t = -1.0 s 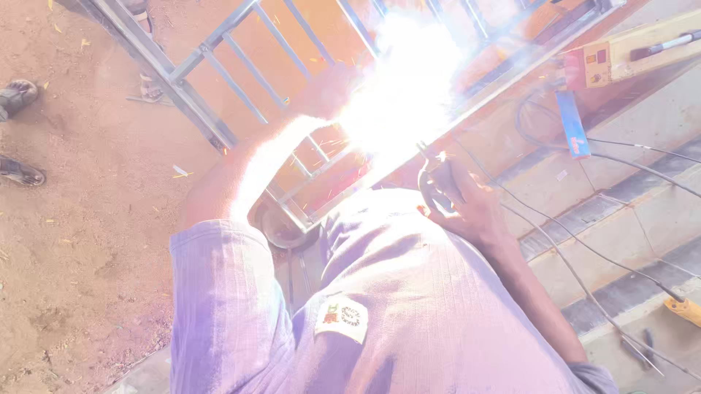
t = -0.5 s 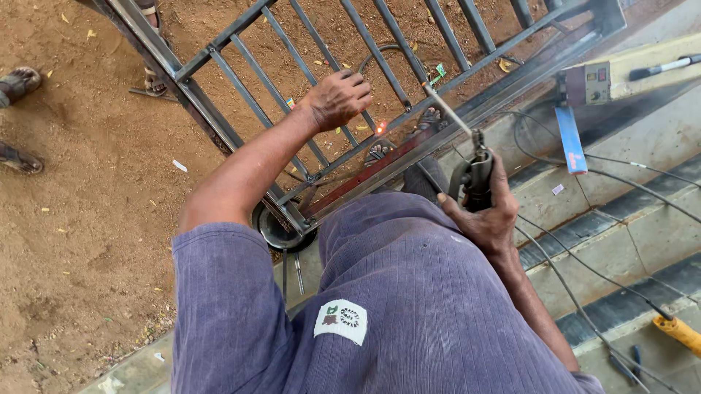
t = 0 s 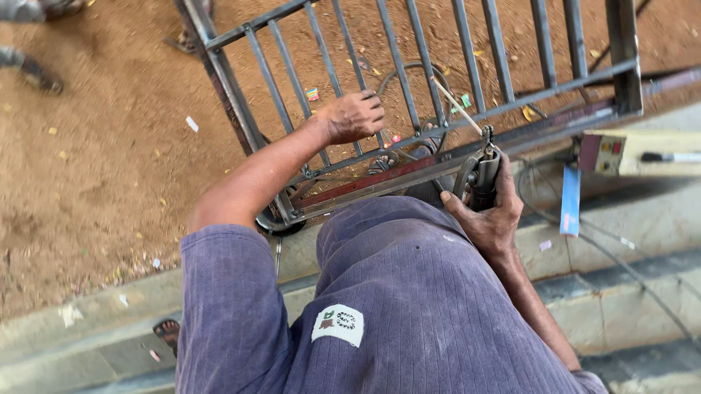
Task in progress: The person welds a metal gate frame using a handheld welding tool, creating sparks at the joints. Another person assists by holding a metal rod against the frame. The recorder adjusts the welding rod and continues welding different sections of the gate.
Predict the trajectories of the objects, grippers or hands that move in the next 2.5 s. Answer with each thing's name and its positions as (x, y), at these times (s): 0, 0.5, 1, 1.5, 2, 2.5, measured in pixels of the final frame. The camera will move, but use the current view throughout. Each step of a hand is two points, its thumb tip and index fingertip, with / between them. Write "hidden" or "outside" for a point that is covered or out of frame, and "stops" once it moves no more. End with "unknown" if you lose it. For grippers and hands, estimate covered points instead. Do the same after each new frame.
welding electrode holder with rod: (481, 175) (517, 122) (501, 103) (474, 125) (476, 133) (480, 106)
left hand: (372, 122)/(369, 121) (370, 128)/(372, 124) (371, 116)/(372, 119) (389, 101)/(380, 109) (352, 60)/(323, 48) (357, 52)/(350, 57)
right hand: (445, 194)/(497, 148) (487, 148)/(532, 94) (475, 132)/(514, 81) (444, 145)/(491, 105) (442, 152)/(500, 110) (449, 140)/(485, 88)

